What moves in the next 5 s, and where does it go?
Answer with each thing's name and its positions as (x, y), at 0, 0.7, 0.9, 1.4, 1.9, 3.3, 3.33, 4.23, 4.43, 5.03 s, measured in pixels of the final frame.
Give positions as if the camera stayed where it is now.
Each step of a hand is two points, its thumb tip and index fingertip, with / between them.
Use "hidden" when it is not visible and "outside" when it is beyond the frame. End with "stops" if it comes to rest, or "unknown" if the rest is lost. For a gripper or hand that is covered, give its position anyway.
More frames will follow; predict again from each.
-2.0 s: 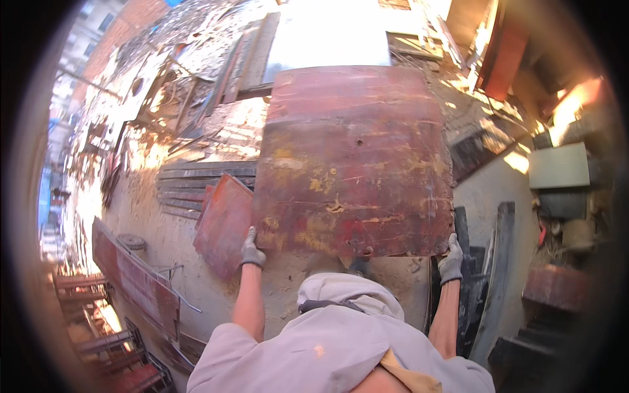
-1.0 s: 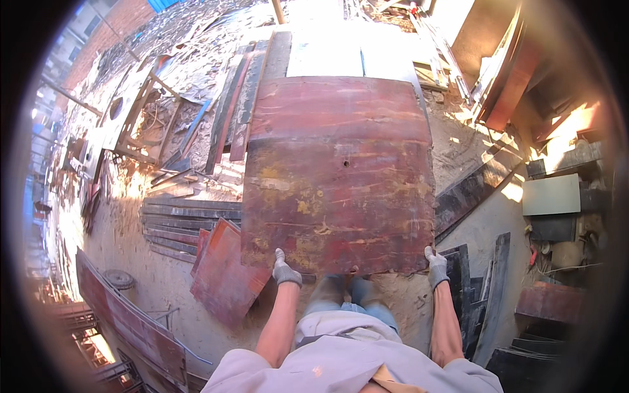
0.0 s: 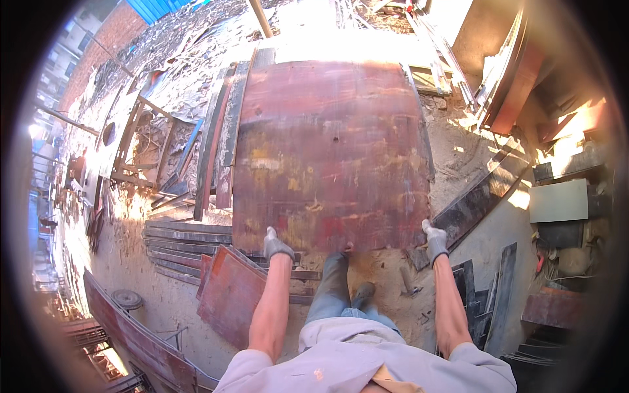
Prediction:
large worn red plywood panel: (331, 152) (334, 117) (334, 104) (328, 54) (314, 38) (255, 238) (254, 267) outside outside (229, 294)
red plywood strip with ragged edge: hidden hidden hidden hidden (379, 46) (418, 145) stops
left hand: (269, 224)/(276, 233) (310, 172)/(296, 161) (308, 155)/(303, 143) (309, 90)/(305, 81) (301, 68)/(290, 63) (166, 306)/(172, 288) (173, 333)/(179, 314) outside outside (277, 390)/(285, 390)
right hand: (424, 220)/(424, 230) (399, 174)/(406, 160) (397, 156)/(403, 142) (386, 91)/(392, 82) (390, 69)/(414, 64) (334, 133)/(308, 142) (317, 159)/(300, 164) (303, 390)/(305, 392) outside (412, 315)/(403, 317)

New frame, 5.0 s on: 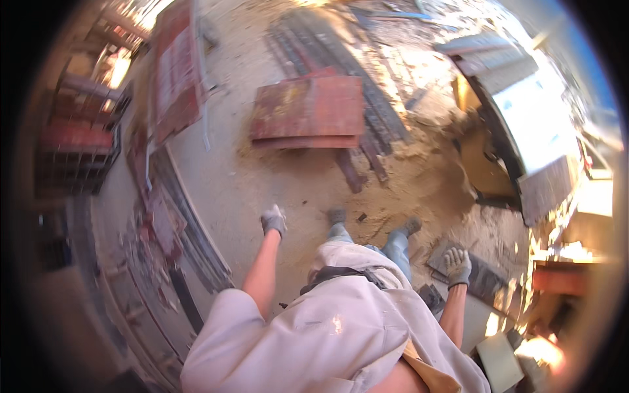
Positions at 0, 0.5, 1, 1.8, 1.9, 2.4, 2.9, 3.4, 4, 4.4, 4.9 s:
red plywood strip with ragged edge: (548, 189) (551, 169) (559, 168) (555, 213) (554, 222) (551, 154) (531, 116) (529, 113) (534, 108) (537, 165) (544, 166)
left hand: (276, 200)/(281, 209) (387, 171)/(379, 165) (527, 157)/(519, 155) (550, 197)/(549, 200) (550, 208)/(548, 209) (543, 165)/(541, 156) (513, 103)/(511, 104) (510, 111)/(508, 110) (514, 105)/(513, 107) (535, 180)/(530, 181) (516, 138)/(523, 125)
right hand: (467, 254)/(459, 248) (532, 201)/(520, 210) (531, 208)/(529, 206) (537, 271)/(531, 264) (533, 283)/(528, 278) (551, 243)/(549, 239) (550, 181)/(553, 183) (537, 184)/(545, 180) (538, 178)/(549, 168) (545, 239)/(540, 237) (550, 237)/(543, 233)

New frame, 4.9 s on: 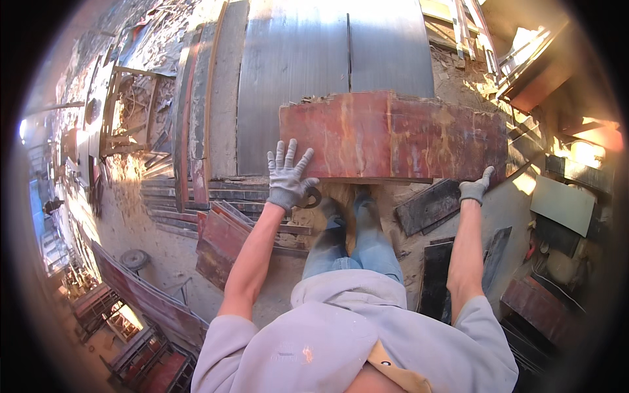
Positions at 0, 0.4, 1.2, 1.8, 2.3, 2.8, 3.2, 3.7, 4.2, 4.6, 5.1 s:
red plywood strip with ragged edge: (393, 138) (397, 122) (393, 69) (430, 44) (457, 164) (419, 154) (427, 169) (385, 123) (375, 121) (360, 100) (359, 51)
small red plywood piece with chipped edge: hidden hidden hidden (307, 16) (280, 20) (259, 43) (259, 121) (233, 124) (236, 111) stops
left hand: (319, 181)/(310, 149) (323, 160)/(312, 128) (323, 101)/(312, 70) (315, 47)/(301, 25) (286, 29)/(270, 19) (265, 75)/(256, 58) (278, 151)/(250, 132) (282, 147)/(255, 121) (323, 162)/(307, 132) (318, 136)/(304, 107) (319, 82)/(306, 56)
right hand: (491, 165)/(481, 159) (480, 147)/(470, 143) (480, 99)/(469, 97) (484, 73)/(473, 74) (507, 190)/(500, 183) (477, 187)/(469, 180) (477, 201)/(469, 193) (438, 147)/(428, 145) (457, 133)/(465, 141) (446, 110)/(453, 120) (444, 61)/(449, 74)

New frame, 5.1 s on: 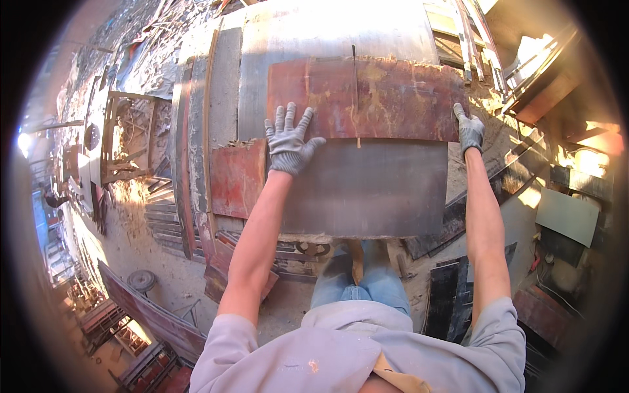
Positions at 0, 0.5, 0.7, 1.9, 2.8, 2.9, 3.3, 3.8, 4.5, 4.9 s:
red plywood strip with ragged edge: (366, 99) (443, 114) (466, 166) (471, 282) (354, 192) (353, 186) (355, 175) (355, 125) (443, 86) (449, 92)
square red plywood piece: hidden (295, 61) (281, 51) (282, 71) (206, 188) stops
left hand: (323, 140)/(308, 109) (303, 96)/(270, 72) (281, 78)/(242, 77) (247, 74)/(235, 79) (335, 240)/(316, 203) (333, 234)/(323, 202) (330, 220)/(327, 188) (329, 170)/(322, 134) (281, 95)/(274, 69) (282, 111)/(270, 91)
right hand: (456, 105)/(460, 117) (487, 129)/(487, 139) (501, 195)/(494, 200) (495, 300)/(489, 294) (402, 204)/(425, 187) (397, 217)/(419, 188) (397, 215)/(400, 192) (397, 165)/(400, 141) (448, 118)/(459, 101) (445, 100)/(444, 109)

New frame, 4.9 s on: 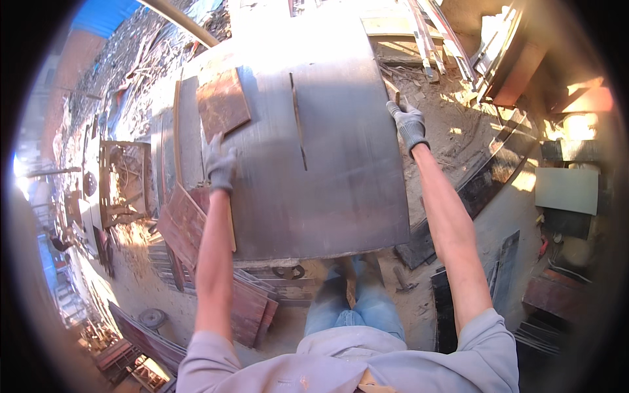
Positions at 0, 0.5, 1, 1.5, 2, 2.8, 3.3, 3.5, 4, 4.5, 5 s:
red plywood strip with ragged edge: (392, 90) (395, 166) (358, 249) (405, 225) (399, 223) (409, 217) (311, 204) (303, 198) (293, 150) (317, 107) (317, 113)
small dark red plywood block: hidden hidden hidden hidden hidden hidden hidden hidden hidden (273, 123) (290, 216)
left hand: (233, 149)/(220, 134) (320, 218)/(334, 197) (330, 264)/(333, 249) (401, 224)/(397, 194) (397, 226)/(397, 199) (405, 218)/(400, 187) (296, 211)/(265, 195) (293, 226)/(275, 201) (281, 181)/(271, 157) (270, 149)/(266, 129) (292, 249)/(282, 228)
right hand: (388, 99)/(392, 109) (432, 214)/(436, 203) (402, 280)/(410, 257) (431, 213)/(426, 215) (441, 214)/(424, 225) (443, 189)/(436, 205) (346, 214)/(356, 186) (344, 227)/(343, 195) (337, 171)/(334, 142) (344, 126)/(337, 104) (336, 138)/(338, 108)

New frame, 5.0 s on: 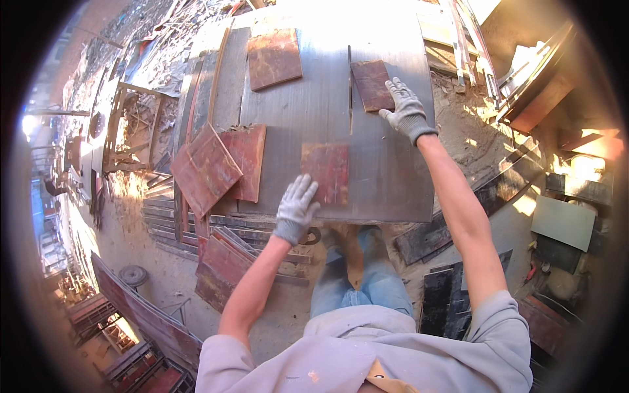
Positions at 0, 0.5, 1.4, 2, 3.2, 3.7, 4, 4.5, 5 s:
red plywood strip with ragged edge: (372, 85) (392, 92) (395, 269) (362, 178) (429, 203) (434, 198) (422, 211) (429, 214) (434, 204)
small dark red plywood block: (325, 173) (327, 180) (117, 127) hidden hidden hidden hidden hidden hidden
left hand: (319, 207)/(314, 184) (348, 204)/(313, 184) (214, 205)/(226, 187) (347, 201)/(341, 154) (427, 209)/(429, 174) (438, 183)/(435, 162) (428, 196)/(428, 175) (432, 207)/(435, 190) (439, 192)/(439, 178)
right hand: (385, 112)/(392, 86) (386, 116)/(402, 99) (425, 261)/(421, 259) (382, 175)/(390, 151) (461, 187)/(458, 195) (453, 182)/(444, 192) (439, 192)/(433, 201) (445, 200)/(437, 205) (450, 185)/(440, 195)

